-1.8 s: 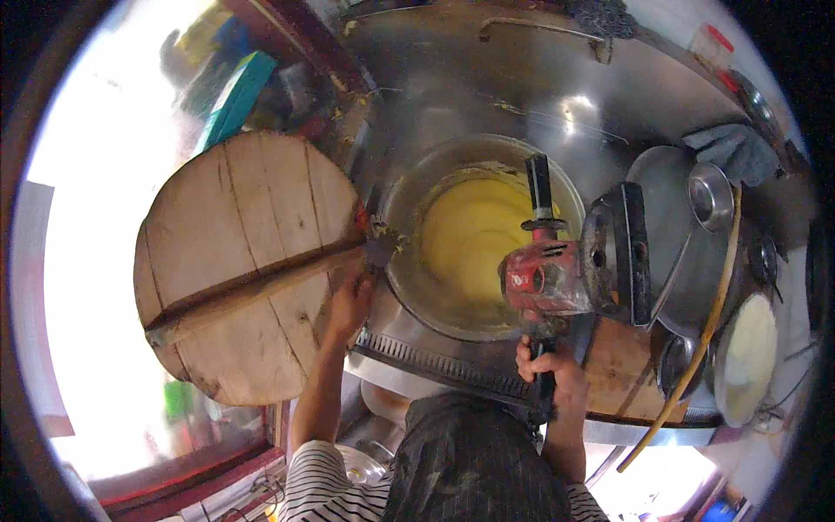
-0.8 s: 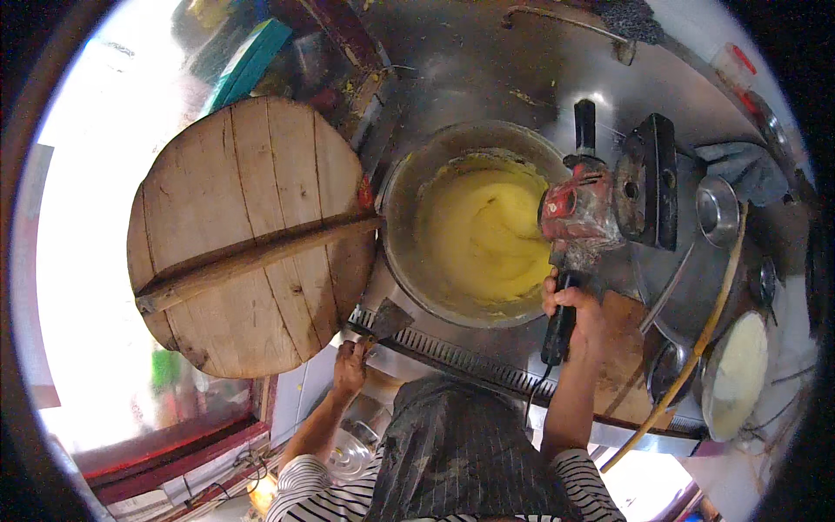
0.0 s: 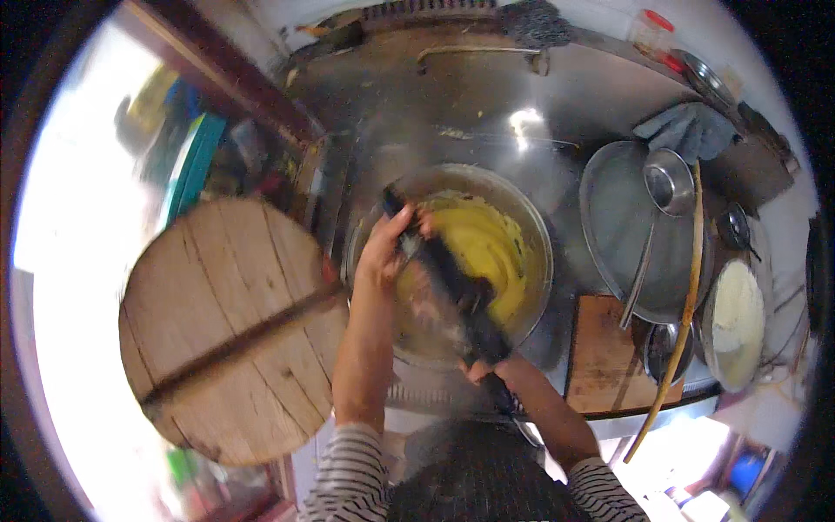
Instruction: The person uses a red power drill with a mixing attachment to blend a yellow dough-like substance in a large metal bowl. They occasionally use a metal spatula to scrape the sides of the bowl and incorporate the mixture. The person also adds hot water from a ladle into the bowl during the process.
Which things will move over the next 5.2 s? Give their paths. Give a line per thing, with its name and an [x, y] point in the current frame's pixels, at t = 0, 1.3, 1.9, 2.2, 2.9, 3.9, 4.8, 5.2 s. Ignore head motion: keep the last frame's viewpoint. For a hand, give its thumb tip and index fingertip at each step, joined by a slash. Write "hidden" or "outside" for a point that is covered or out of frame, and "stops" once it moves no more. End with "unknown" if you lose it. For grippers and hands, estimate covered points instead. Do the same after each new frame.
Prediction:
red power drill mixer: [446, 294] [461, 342] [421, 362] [476, 351] [458, 359] [471, 339] [465, 354] [420, 363]
left hand: [404, 212]/[413, 204] [404, 287]/[394, 289] [337, 305]/[326, 301] [418, 297]/[407, 288] [397, 306]/[385, 304] [402, 282]/[393, 281] [393, 301]/[382, 300] [331, 305]/[325, 302]
right hand: [470, 375]/[463, 359] [494, 363]/[500, 343] [469, 397]/[471, 362] [491, 368]/[499, 350] [475, 374]/[479, 356] [506, 364]/[507, 339] [494, 383]/[497, 360] [476, 392]/[461, 370]

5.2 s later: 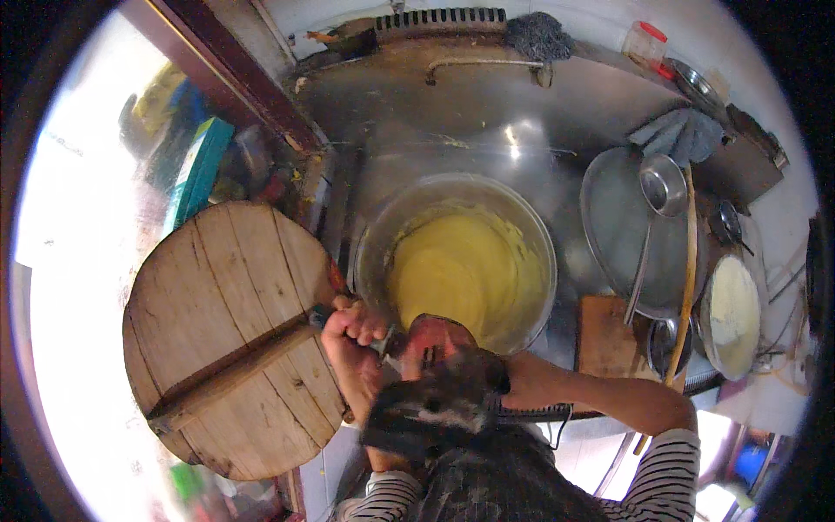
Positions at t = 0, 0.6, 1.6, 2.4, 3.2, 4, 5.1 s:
red power drill mixer: [441, 365] [453, 393] [452, 374] [433, 378] [440, 356] [468, 327] [429, 401]
left hand: [352, 310]/[345, 308] [353, 330]/[347, 334] [374, 315]/[365, 314] [345, 318]/[337, 317] [354, 304]/[346, 320] [394, 272]/[385, 273] [334, 339]/[329, 334]
right hand: [495, 392]/[478, 371] [528, 430]/[518, 401] [489, 401]/[481, 368] [491, 413]/[472, 384] [531, 391]/[531, 377] [535, 359]/[533, 347] [497, 433]/[485, 402]

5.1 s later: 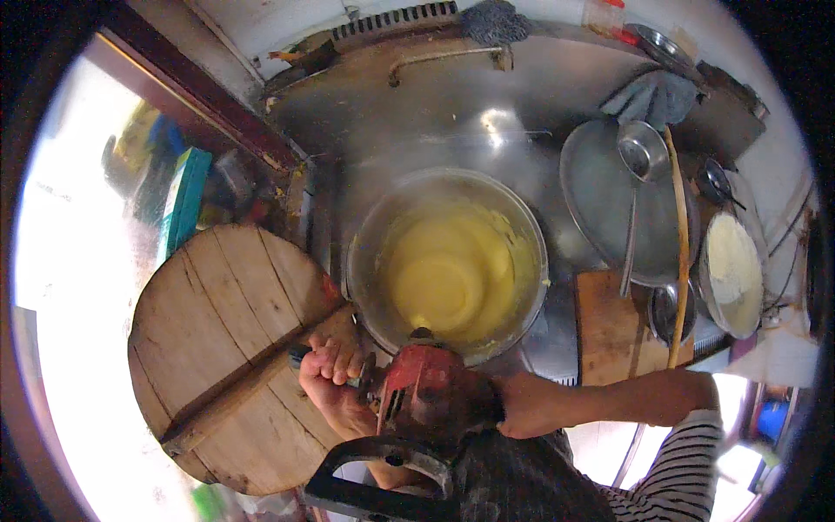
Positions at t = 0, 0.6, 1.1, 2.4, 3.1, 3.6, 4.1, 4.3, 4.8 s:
red power drill mixer: [424, 398] [460, 369] [475, 346] [438, 389] [453, 394] [467, 327] [440, 339] [434, 335] [434, 301]
left hand: [323, 348]/[317, 343] [362, 330]/[356, 331] [415, 302]/[404, 301] [340, 338]/[331, 338] [350, 335]/[346, 333] [395, 280]/[386, 280] [350, 311]/[348, 328] [348, 282]/[340, 289] [372, 227]/[370, 229]
right hand: [500, 422]/[485, 392] [520, 395]/[519, 365] [486, 367]/[487, 338] [499, 425]/[490, 396] [522, 422]/[518, 399] [491, 349]/[498, 319] [520, 372]/[523, 351] [494, 373]/[483, 363] [470, 349]/[467, 332]

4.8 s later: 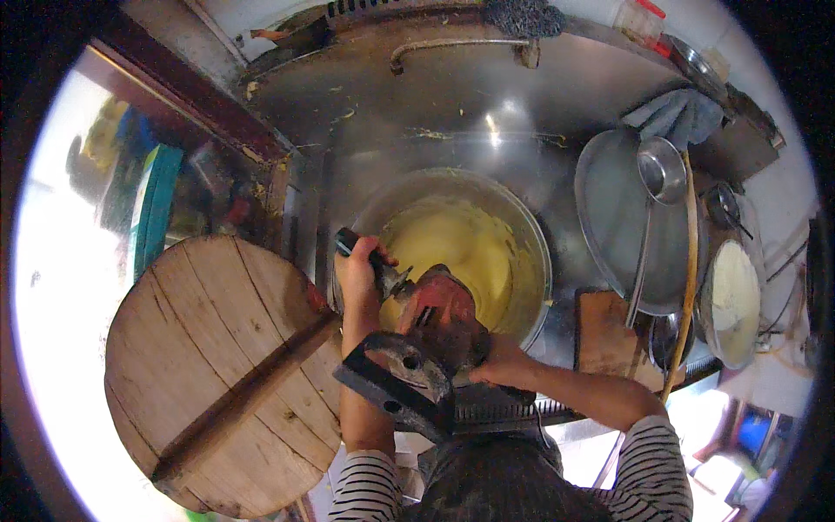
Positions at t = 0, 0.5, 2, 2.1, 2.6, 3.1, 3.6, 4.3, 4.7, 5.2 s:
red power drill mixer: [437, 326] [546, 273] [566, 257] [565, 264] [568, 284] [543, 278] [519, 253] [540, 267] [545, 283] [541, 301]
metal spatula with wooden handle: hidden hidden [289, 112] [299, 97] [305, 78] [337, 110] [298, 108] [367, 140] [446, 138] [454, 121]
left hand: [371, 239]/[369, 241] [536, 178]/[508, 196] [280, 130]/[281, 126] [284, 112]/[285, 109] [285, 103]/[284, 105] [327, 134]/[323, 132] [276, 131]/[273, 124] [350, 169]/[349, 161] [433, 165]/[433, 156] [426, 145]/[424, 137]
right hand: [471, 377]/[468, 357] [528, 377]/[518, 366] [558, 343]/[541, 321] [556, 355]/[543, 330] [561, 359]/[540, 338] [535, 347]/[515, 327] [521, 321]/[501, 305] [530, 342]/[516, 321] [525, 349]/[506, 326] [523, 370]/[510, 347]

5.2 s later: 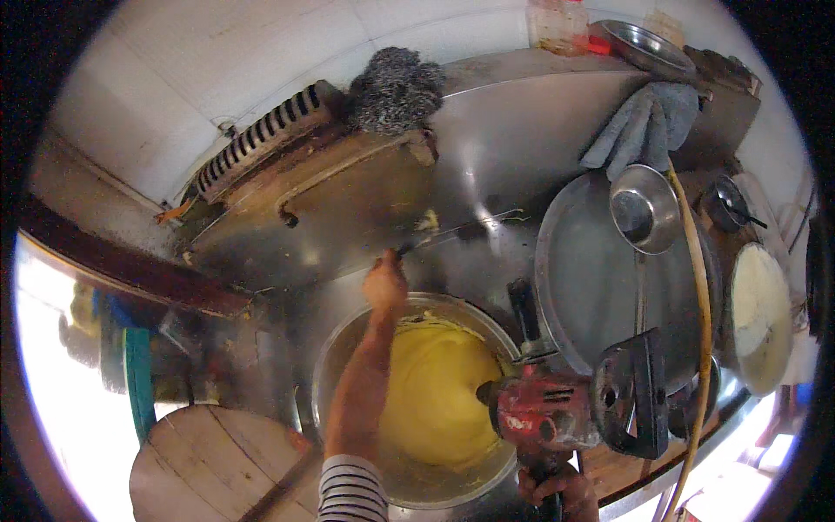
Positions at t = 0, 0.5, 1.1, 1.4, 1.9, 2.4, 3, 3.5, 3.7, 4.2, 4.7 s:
red power drill mixer: [555, 411] [551, 432] [528, 428] [492, 394] [488, 372] [536, 383] [562, 407] [521, 408] [502, 394] [498, 358] [533, 365]
metal spatula with wooden handle: [412, 243] [515, 219] [391, 429] [421, 509] [375, 503] [348, 448] [447, 487] [392, 486] [428, 503] [457, 492] [365, 471]
left hand: [399, 265]/[395, 256] [505, 242]/[501, 233] [378, 456]/[381, 442] outside/[413, 519] outside/[379, 518] [364, 469]/[359, 455] [450, 500]/[447, 488] [410, 501]/[406, 499] [428, 518]/[422, 512] [459, 513]/[456, 505] [402, 487]/[400, 479]
right hand: [543, 489]/[527, 466] [536, 494]/[520, 474] [531, 509]/[515, 497] [506, 485]/[488, 466] [504, 463]/[488, 443] [548, 476]/[533, 452] [575, 498]/[555, 477] [542, 495]/[521, 477] [525, 482]/[503, 463] [521, 450]/[500, 432] [549, 458]/[530, 436]

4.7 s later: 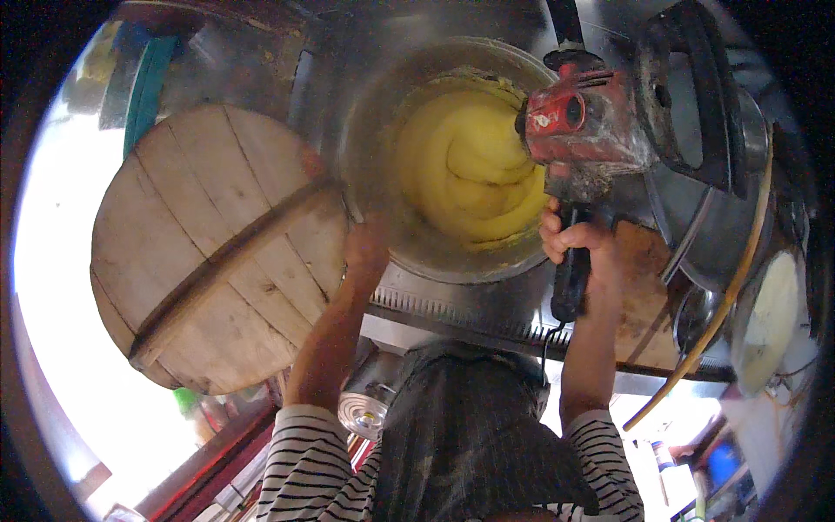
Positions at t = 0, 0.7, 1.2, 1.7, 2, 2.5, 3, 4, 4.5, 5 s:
red power drill mixer: [590, 124] [590, 172] [522, 155] [497, 125] [496, 102] [555, 93] [593, 124] [571, 210] [490, 131] [523, 104]
metal spatula with wooden handle: [356, 209] [518, 235] [426, 236] [361, 283] [345, 205] [404, 251] [413, 174] [384, 259] [550, 272] [563, 250]
left hand: [388, 238]/[389, 229] [535, 241]/[530, 244] [402, 265]/[405, 257] [360, 295]/[365, 283] [354, 228]/[349, 224] [392, 264]/[391, 256] [381, 196]/[398, 194] [359, 289]/[374, 271] [513, 307]/[520, 286] [550, 285]/[549, 261]
right hand: [567, 236]/[553, 204] [562, 292]/[551, 256] [517, 281]/[505, 255] [500, 243]/[485, 227] [505, 216]/[488, 200] [537, 203]/[522, 184] [567, 237]/[555, 208] [536, 323]/[527, 291] [477, 255]/[469, 236] [502, 216]/[492, 196]

